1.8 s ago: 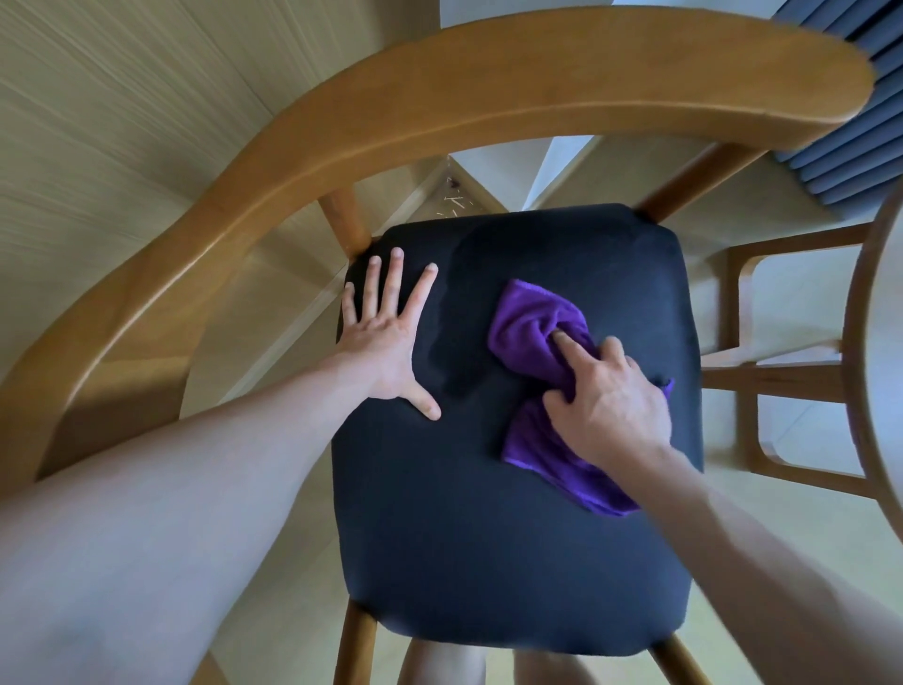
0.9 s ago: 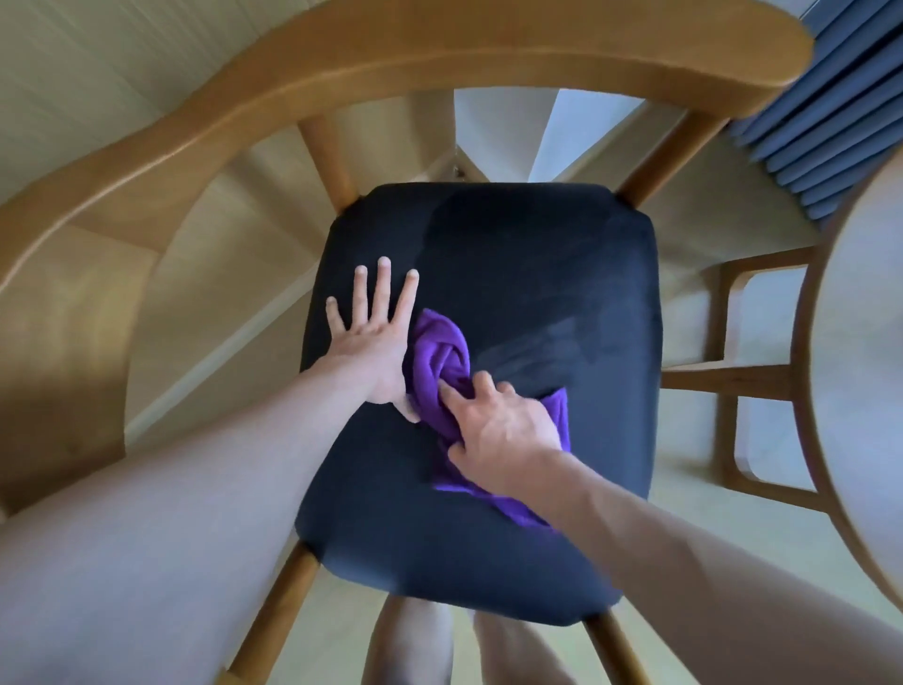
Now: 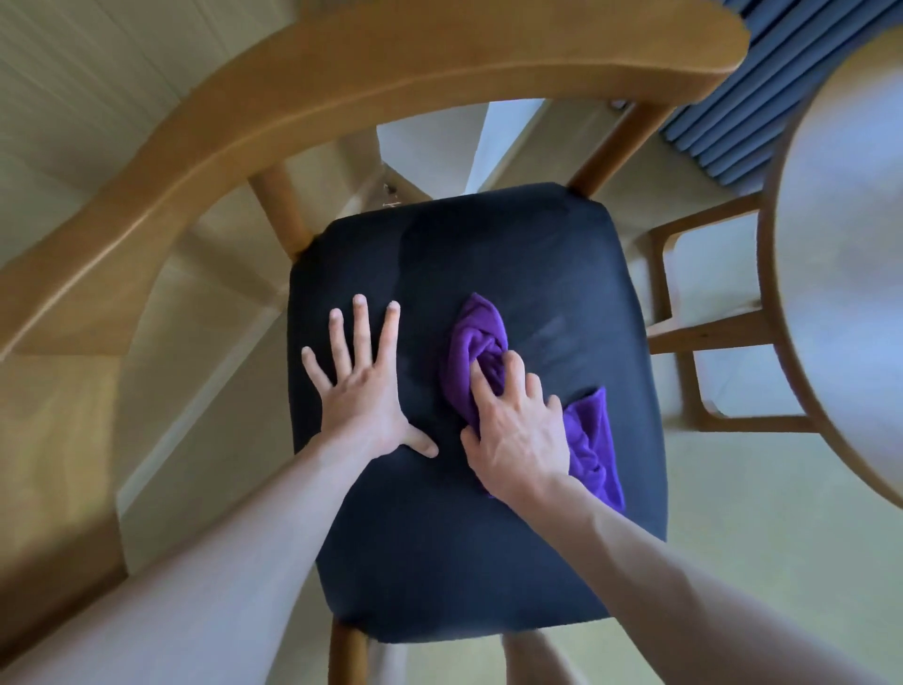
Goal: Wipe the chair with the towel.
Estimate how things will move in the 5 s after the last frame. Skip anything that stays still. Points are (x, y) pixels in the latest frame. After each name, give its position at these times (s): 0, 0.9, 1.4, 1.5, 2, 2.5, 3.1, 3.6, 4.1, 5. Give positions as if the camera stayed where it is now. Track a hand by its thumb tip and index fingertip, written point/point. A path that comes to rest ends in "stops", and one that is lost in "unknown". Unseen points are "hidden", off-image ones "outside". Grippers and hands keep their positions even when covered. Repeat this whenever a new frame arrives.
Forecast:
purple towel: (522, 403) (567, 370) (504, 433) (510, 407) (467, 412) (442, 396) (457, 358) (406, 346) (413, 328) (450, 296)
left hand: (444, 465)/(385, 301) (445, 463)/(385, 302) (438, 453)/(384, 303) (441, 454)/(384, 303) (372, 445)/(341, 375) (374, 447)/(347, 371) (372, 447)/(347, 372) (374, 442)/(348, 373) (375, 435)/(348, 379) (372, 445)/(350, 371)
right hand: (468, 426)/(477, 362) (545, 368)/(539, 307) (437, 416)/(435, 378) (467, 359)/(474, 324) (428, 376)/(440, 338) (394, 357)/(401, 324) (404, 306)/(407, 267) (350, 319)/(342, 299) (319, 355)/(314, 334) (409, 211)/(414, 210)

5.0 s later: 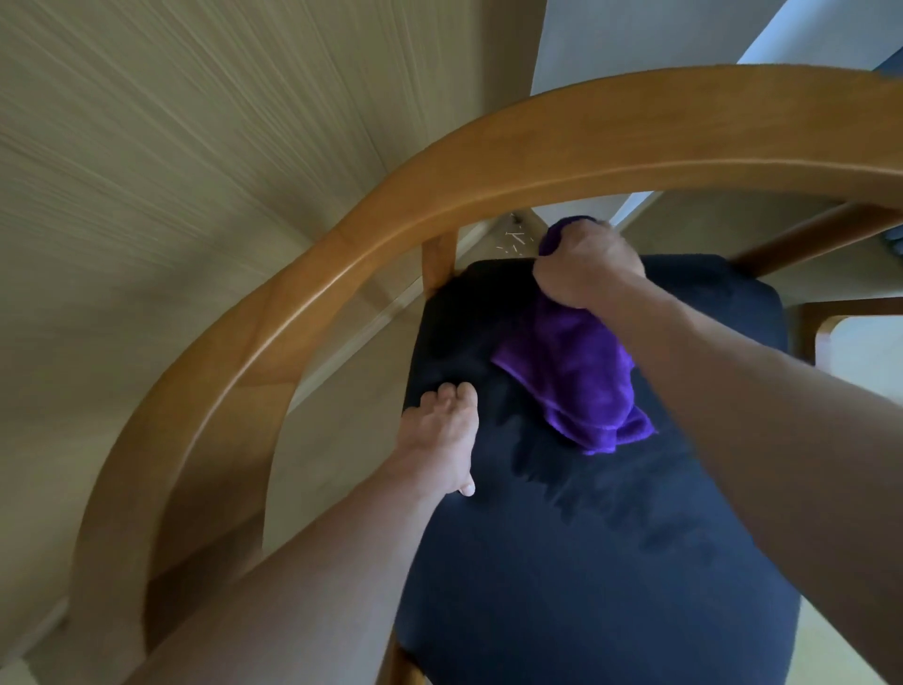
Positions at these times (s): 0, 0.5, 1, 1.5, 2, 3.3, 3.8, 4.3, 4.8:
purple towel: (576, 356) (567, 345) (557, 364) (541, 363) (517, 365) (559, 395) (568, 384) (655, 379) (652, 396)
right hand: (552, 264)/(556, 262) (546, 260)/(557, 233) (514, 342)/(490, 308) (480, 354)/(460, 290) (440, 371)/(414, 329) (533, 400)/(478, 349) (529, 397)/(504, 319) (641, 352)/(687, 284) (687, 362)/(710, 296)

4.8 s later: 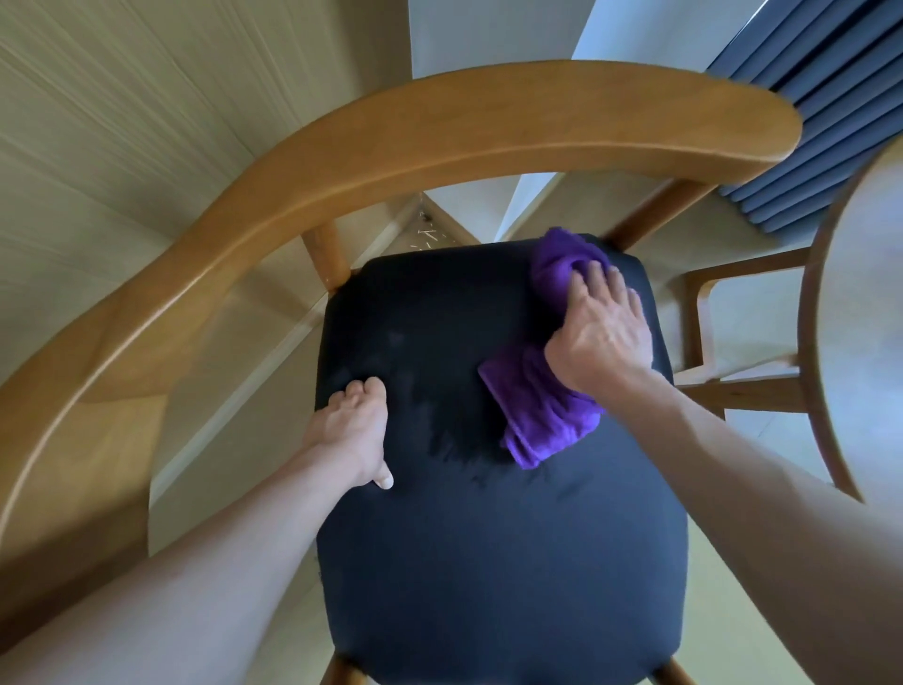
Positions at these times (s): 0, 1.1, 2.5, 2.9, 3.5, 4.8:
purple towel: (547, 367) (447, 393) (414, 382) (435, 372) (511, 517) (506, 510)
left hand: (387, 480)/(371, 409) (400, 550)/(380, 470) (400, 548)/(385, 465) (396, 551)/(379, 462) (407, 567)/(400, 526) (420, 576)/(395, 536)
right hand: (570, 331)/(585, 270) (398, 467)/(337, 426) (336, 459)/(295, 441) (399, 392)/(354, 344) (460, 546)/(454, 499) (441, 447)/(458, 431)

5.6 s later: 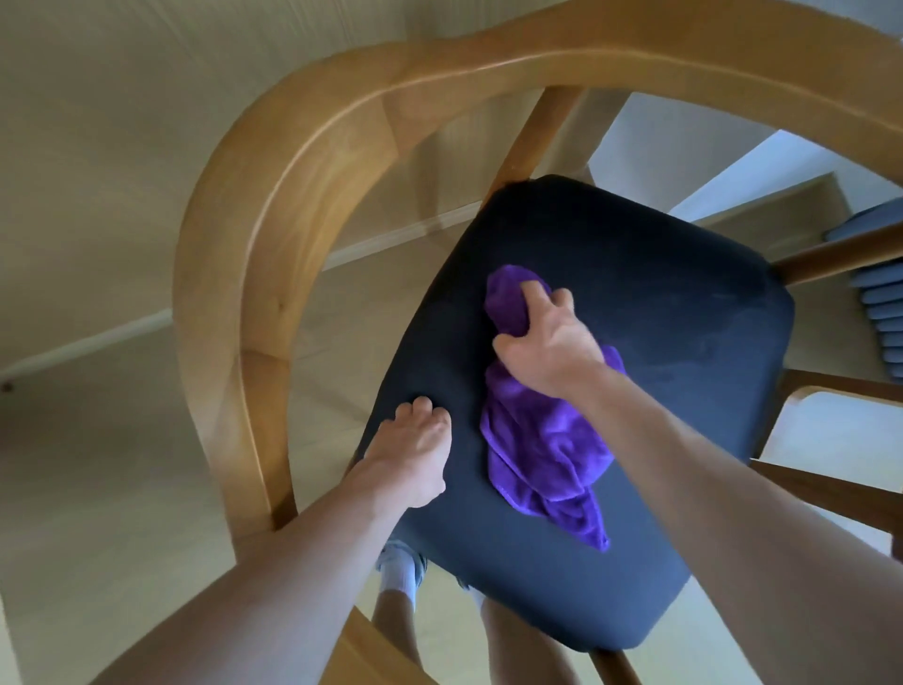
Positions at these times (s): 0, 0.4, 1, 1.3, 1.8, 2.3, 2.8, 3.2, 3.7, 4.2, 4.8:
purple towel: (543, 417) (557, 455) (552, 435) (544, 445) (518, 420) (506, 398) (502, 388) (510, 372) (517, 446) (520, 441) (529, 468)
left hand: (435, 478)/(436, 428) (427, 475)/(433, 425) (435, 480)/(434, 430) (436, 478)/(435, 426) (438, 478)/(433, 424) (432, 474)/(436, 423) (435, 477)/(437, 427) (436, 478)/(436, 429) (431, 469)/(435, 415) (371, 527)/(356, 539) (348, 523)/(333, 552)
right hand: (498, 338)/(517, 300) (506, 394)/(513, 384) (499, 352)/(494, 349) (454, 394)/(442, 354) (418, 342)/(427, 328) (437, 296)/(447, 290) (439, 282)/(448, 272) (479, 258)/(487, 233) (450, 387)/(454, 376) (404, 452)/(395, 423) (402, 492)/(384, 477)

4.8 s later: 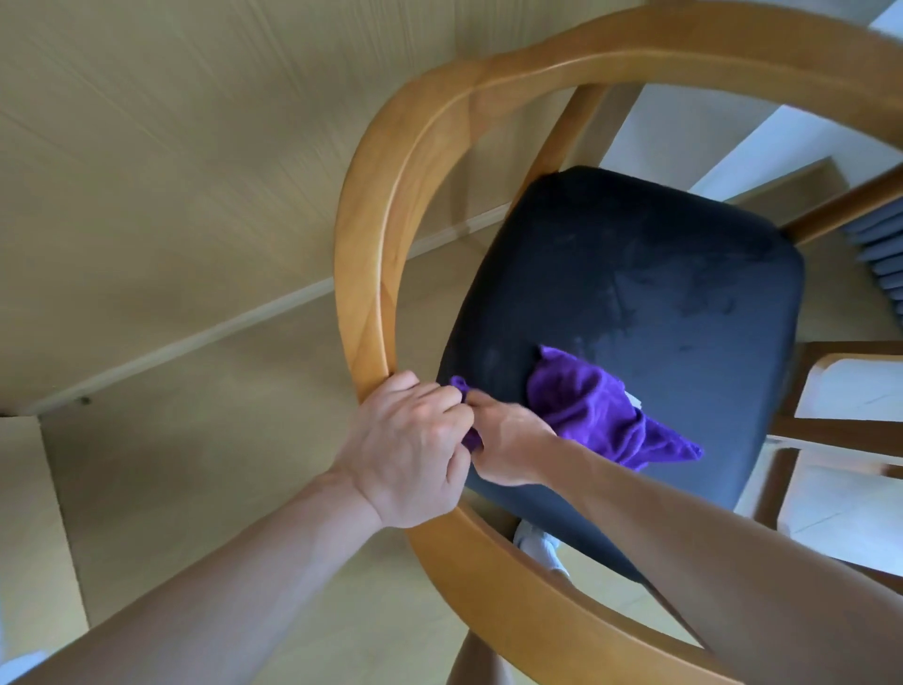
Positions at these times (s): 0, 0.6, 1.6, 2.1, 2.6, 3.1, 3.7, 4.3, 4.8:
purple towel: (581, 412) (571, 416) (549, 441) (530, 425) (533, 419) (594, 453) (632, 466) (614, 487) (619, 474)
left hand: (455, 426)/(449, 444) (440, 433)/(456, 400) (439, 469)/(377, 387) stops
right hand: (471, 442)/(453, 431) (485, 472)/(465, 452) (492, 459)/(451, 451) (459, 449)/(443, 441) (465, 395)/(440, 346) (548, 515)/(519, 508) (582, 530)/(567, 526) (527, 503)/(514, 490) (579, 532)/(557, 532)

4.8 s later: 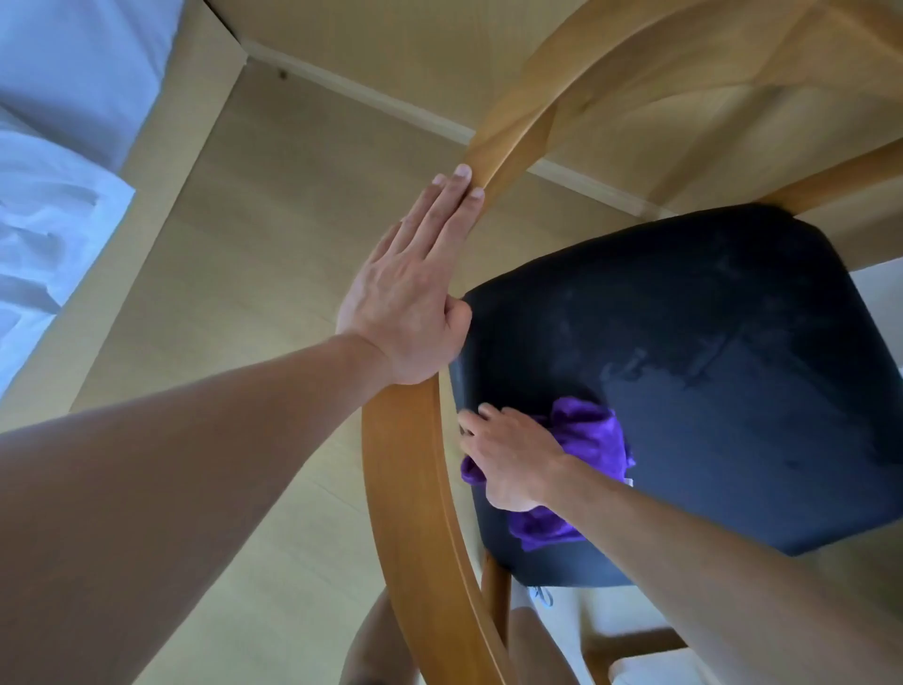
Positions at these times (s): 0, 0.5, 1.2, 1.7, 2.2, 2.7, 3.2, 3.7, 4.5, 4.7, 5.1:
purple towel: (557, 466) (539, 430) (559, 545) (593, 478) (629, 437) (640, 446) (617, 493) (596, 476) (734, 450) (682, 458) (763, 478)
left hand: (449, 290)/(469, 185) (449, 288)/(472, 185) (446, 297)/(468, 192) (487, 362)/(495, 348) (482, 352)/(504, 340) (478, 345)/(506, 330) (481, 346)/(509, 321) (461, 356)/(492, 339) (648, 347)/(717, 322) (638, 364)/(702, 340) (628, 398)/(752, 349)
right hand: (487, 466)/(472, 451) (525, 375)/(535, 339) (540, 489)/(532, 466) (559, 428)/(565, 392) (651, 375)/(693, 350) (699, 379)/(751, 374) (664, 413)/(694, 404) (590, 406)/(608, 386) (840, 409)/(876, 412) (708, 401)/(717, 386) (882, 449)/(902, 451)

